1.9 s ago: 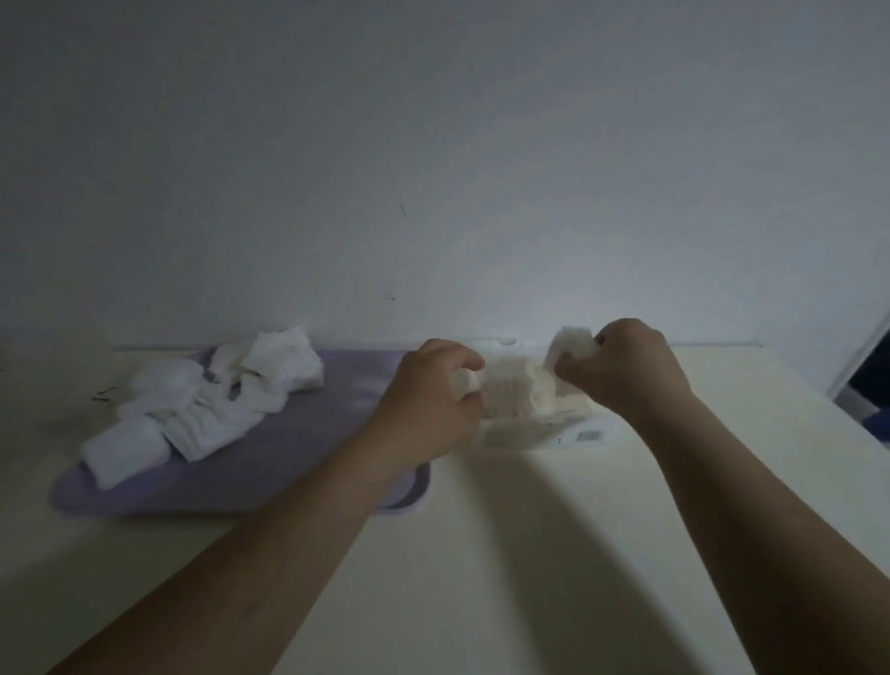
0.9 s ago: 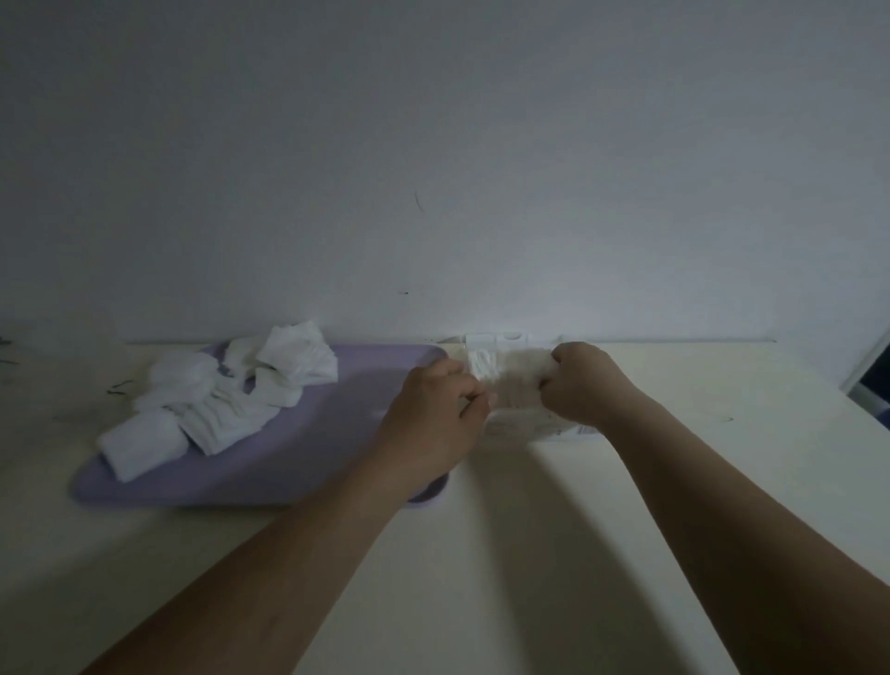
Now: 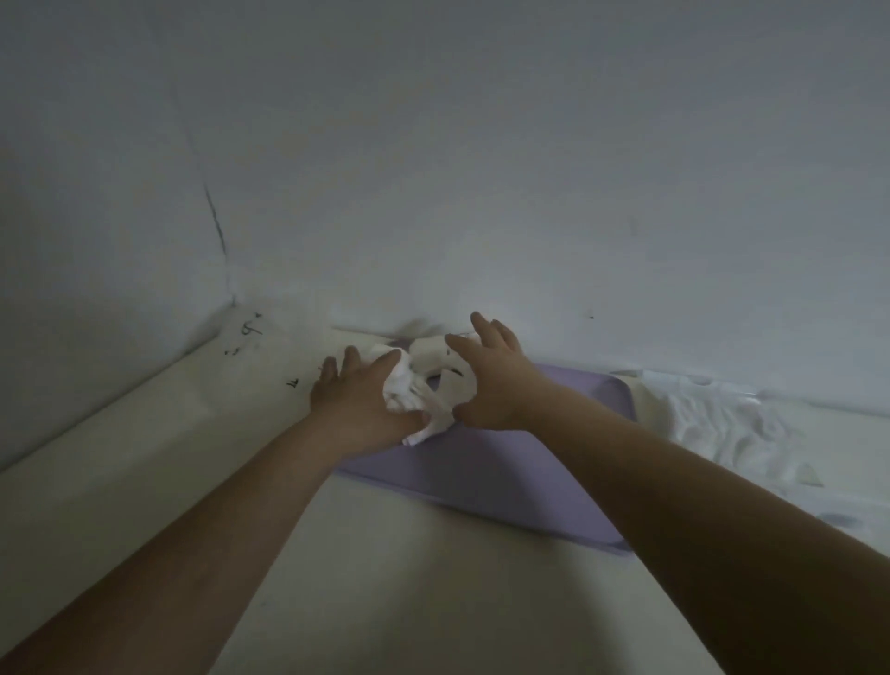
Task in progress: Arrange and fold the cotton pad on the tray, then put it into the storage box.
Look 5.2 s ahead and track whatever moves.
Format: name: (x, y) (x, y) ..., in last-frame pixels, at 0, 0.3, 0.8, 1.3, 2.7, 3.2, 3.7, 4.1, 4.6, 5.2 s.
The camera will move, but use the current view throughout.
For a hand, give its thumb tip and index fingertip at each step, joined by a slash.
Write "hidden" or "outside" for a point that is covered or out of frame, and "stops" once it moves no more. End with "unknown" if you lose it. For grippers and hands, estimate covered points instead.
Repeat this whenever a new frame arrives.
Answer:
stack of white cotton pads: hidden hidden (522, 388) (578, 329) (532, 436) (529, 453) (539, 455) (537, 446) (542, 451) (553, 451)
stack of white cotton pads: (414, 404) (435, 405) (491, 407) hidden hidden hidden hidden hidden hidden hidden
stack of white cotton pads: (456, 373) (476, 364) hidden hidden (585, 384) stops
left hand: (432, 413)/(401, 349) (448, 423)/(427, 362) (489, 425)/(489, 381) (517, 403)/(507, 407) (530, 430)/(531, 403) (516, 438)/(521, 427) (525, 438)/(526, 430) (525, 441)/(524, 430) (532, 447)/(517, 437) (536, 456)/(524, 428)
right hand: (453, 410)/(452, 336) (468, 414)/(464, 394) (526, 391)/(556, 409) (576, 343)/(579, 348) (562, 433)/(561, 433) (555, 444)/(538, 444) (546, 474)/(536, 433) (554, 454)/(559, 419) (554, 457)/(550, 439) (549, 465)/(549, 437)

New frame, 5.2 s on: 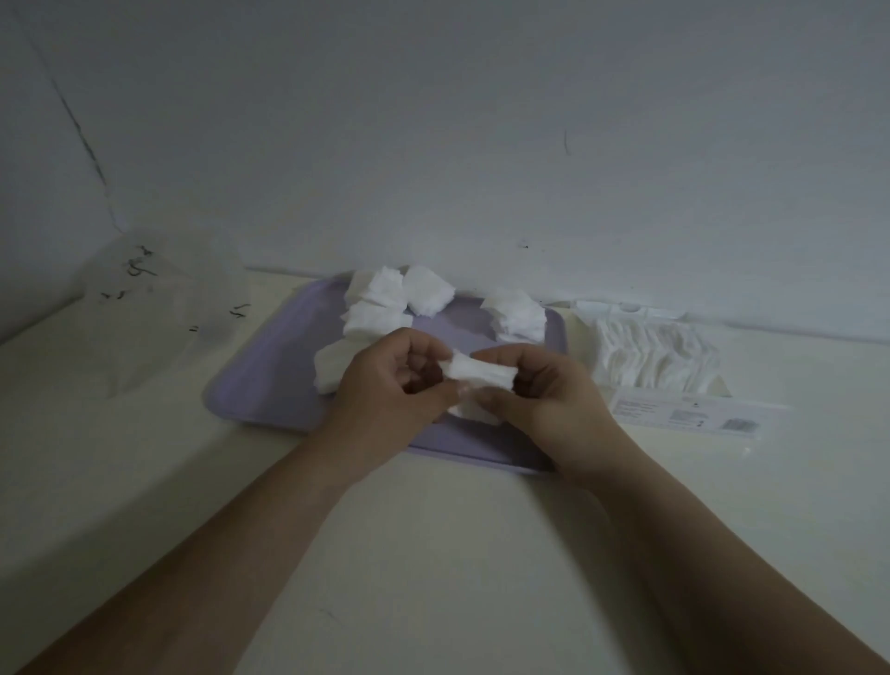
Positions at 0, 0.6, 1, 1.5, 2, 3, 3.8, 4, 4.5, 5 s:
stack of white cotton pads: (478, 381) (477, 390) (499, 372) (505, 372) (501, 373) (485, 385) stops
stack of white cotton pads: hidden (424, 354) (429, 367) (437, 371) (436, 393) hidden hidden hidden hidden hidden
left hand: (461, 388)/(449, 360) (476, 403)/(466, 399) (405, 359)/(418, 339) (431, 385)/(438, 353) (416, 429)/(450, 365) (459, 388)/(459, 368) (418, 363)/(410, 359) (441, 391)/(440, 382) (450, 378)/(443, 377) (461, 398)/(460, 365)
right hand: (473, 395)/(475, 367) (493, 424)/(478, 349) (513, 371)/(504, 335) (520, 373)/(514, 337) (516, 374)/(512, 339) (476, 419)/(495, 343) (502, 396)/(501, 348) (503, 399)/(501, 350) (504, 394)/(501, 346) (508, 388)/(500, 352)

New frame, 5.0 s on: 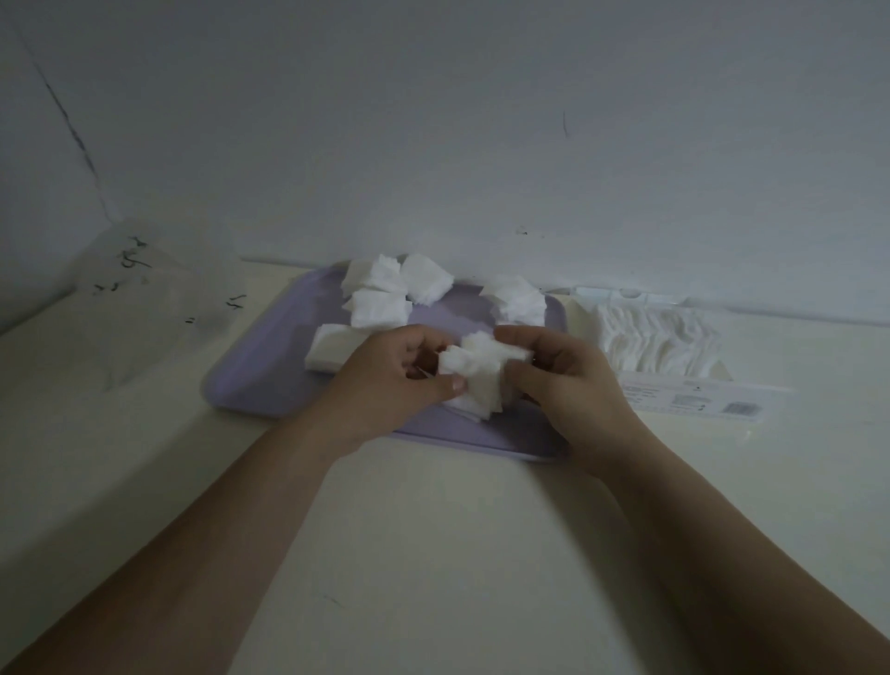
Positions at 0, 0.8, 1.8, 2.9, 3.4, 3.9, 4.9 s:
stack of white cotton pads: (483, 372) (471, 365) (468, 345) (479, 371) (465, 365) (467, 365) (472, 371)
left hand: (461, 385)/(460, 352) (449, 367)/(449, 353) (426, 343)/(428, 327) (476, 409)/(457, 386) (464, 402)/(470, 368) (466, 382)/(470, 358) (340, 339)/(316, 318)
right hand: (508, 375)/(500, 339) (504, 366)/(501, 343) (500, 378)/(504, 326) (488, 402)/(485, 322) (474, 336)/(484, 311) (463, 381)/(477, 325) (486, 392)/(485, 354)

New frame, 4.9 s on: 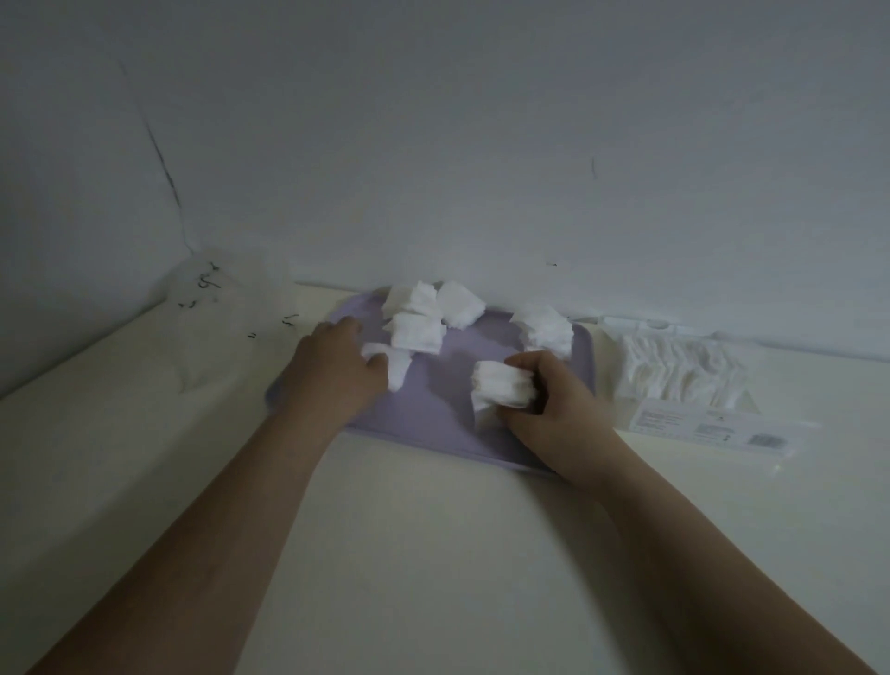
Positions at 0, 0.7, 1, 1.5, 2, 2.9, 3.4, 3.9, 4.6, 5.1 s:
stack of white cotton pads: (501, 391) (510, 374) (505, 376) (592, 319) (805, 329) (750, 365) (751, 370) (752, 380) hidden hidden
stack of white cotton pads: (385, 366) (437, 381) (434, 384) (430, 387) (430, 387) (430, 387) (430, 387) (430, 387) (430, 387) (454, 400)
left hand: (381, 356)/(360, 337) (458, 390)/(449, 339) (505, 397)/(481, 377) (584, 345)/(578, 303) (711, 359)/(715, 334) (735, 404)/(703, 343) (746, 413)/(707, 360) (713, 377)/(699, 364) (557, 358)/(567, 356) (464, 385)/(441, 391)
right hand: (513, 412)/(513, 375) (507, 385)/(516, 362) (508, 398)/(511, 373) (593, 359)/(604, 292) (800, 325)/(805, 338) (762, 366)/(781, 373) (763, 380)/(777, 375) (754, 391)/(777, 398) (600, 367)/(596, 383) (478, 399)/(483, 374)

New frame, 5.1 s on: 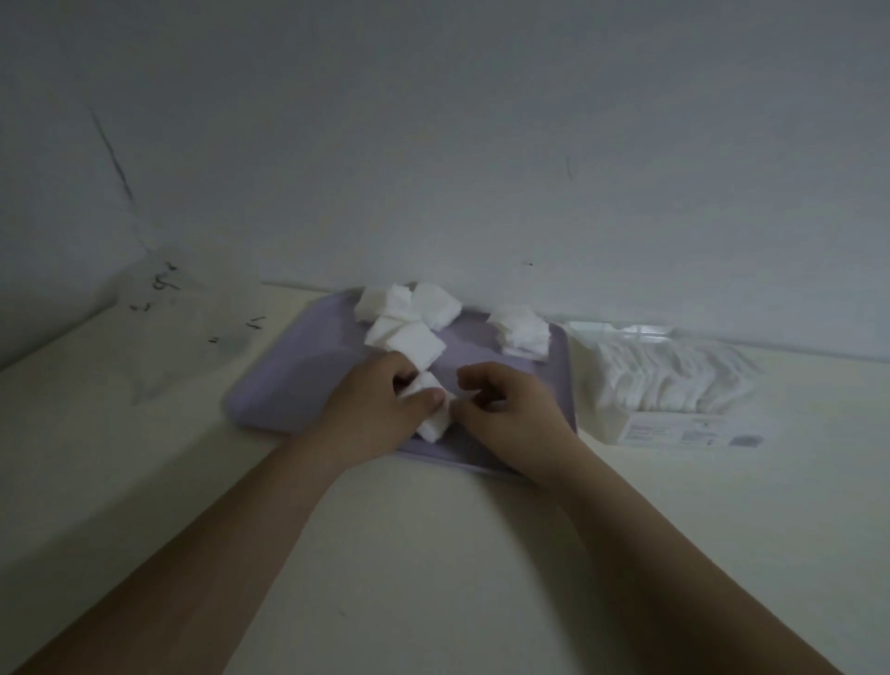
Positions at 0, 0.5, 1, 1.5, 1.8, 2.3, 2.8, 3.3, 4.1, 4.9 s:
stack of white cotton pads: (430, 405) (454, 383) (463, 382) (467, 392) (464, 385) (465, 382) (493, 371) (461, 389) (459, 387) (668, 350)
thin bunch of white cotton pads: hidden hidden hidden hidden hidden (418, 349) (436, 357) (453, 400) hidden hidden
left hand: (440, 390)/(416, 397) (455, 396)/(450, 344) (462, 405)/(438, 397) (458, 368)/(438, 404) (481, 406)/(463, 398) (414, 352)/(410, 332) (435, 362)/(429, 347) (451, 409)/(440, 373) (462, 415)/(467, 397) (609, 364)/(604, 341)
right hand: (455, 404)/(460, 378) (454, 409)/(469, 363) (452, 385)/(470, 347) (489, 369)/(474, 351) (485, 372)/(467, 354) (476, 379)/(484, 342) (502, 365)/(512, 337) (483, 396)/(481, 366) (468, 382)/(463, 349) (668, 342)/(677, 362)

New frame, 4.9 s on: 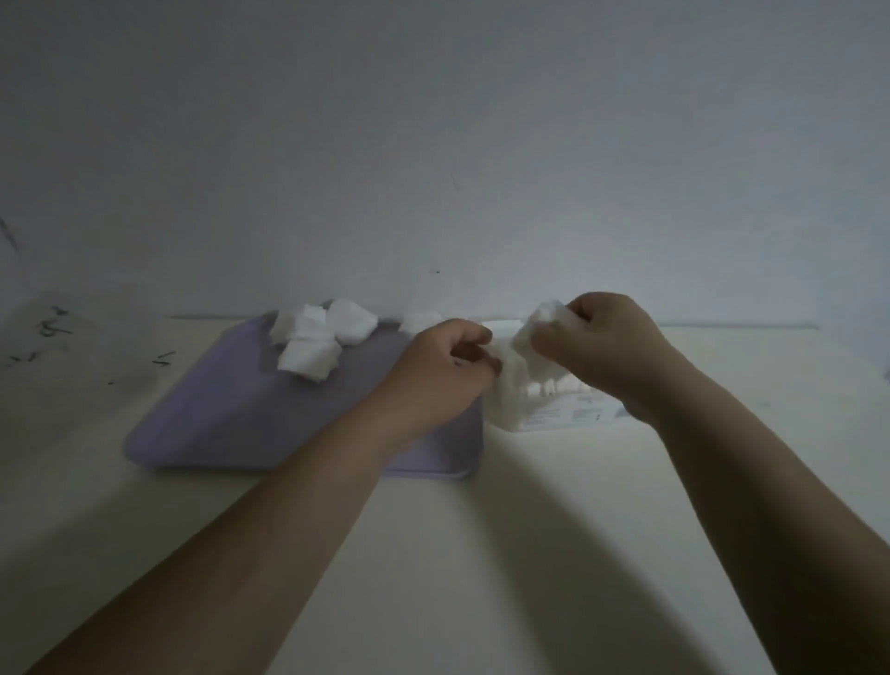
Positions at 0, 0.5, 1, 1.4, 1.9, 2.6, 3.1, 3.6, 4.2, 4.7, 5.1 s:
stack of white cotton pads: (542, 338) (532, 356) (519, 358) hidden hidden hidden hidden hidden hidden hidden hidden
stack of white cotton pads: (421, 324) (421, 324) (421, 324) (421, 324) (413, 337) (401, 356) (417, 368) (418, 379) (397, 395) (400, 409) (397, 407)
stack of white cotton pads: (310, 358) (310, 358) (310, 358) (310, 358) (313, 358) (336, 366) (324, 360) stops
thin bunch of white cotton pads: (310, 323) (310, 323) (310, 323) (310, 323) (310, 323) (310, 333) (334, 309) (385, 419) (390, 418) hidden hidden
left hand: (496, 357)/(492, 336) (534, 381)/(515, 365) (515, 380)/(511, 372) (420, 365)/(428, 362) (324, 354)/(309, 359) (330, 353)/(310, 325) (320, 313)/(326, 301) (375, 427)/(373, 413) (381, 420)/(369, 409) (366, 407)/(359, 396) (354, 394)/(372, 400)
right hand: (536, 331)/(550, 348) (545, 368)/(556, 358) (518, 371)/(552, 384) (432, 331)/(430, 326) (362, 343)/(367, 350) (401, 381)/(394, 323) (400, 372)/(412, 360) (415, 399)/(425, 373) (417, 399)/(410, 364) (425, 417)/(397, 383) (412, 433)/(396, 368)

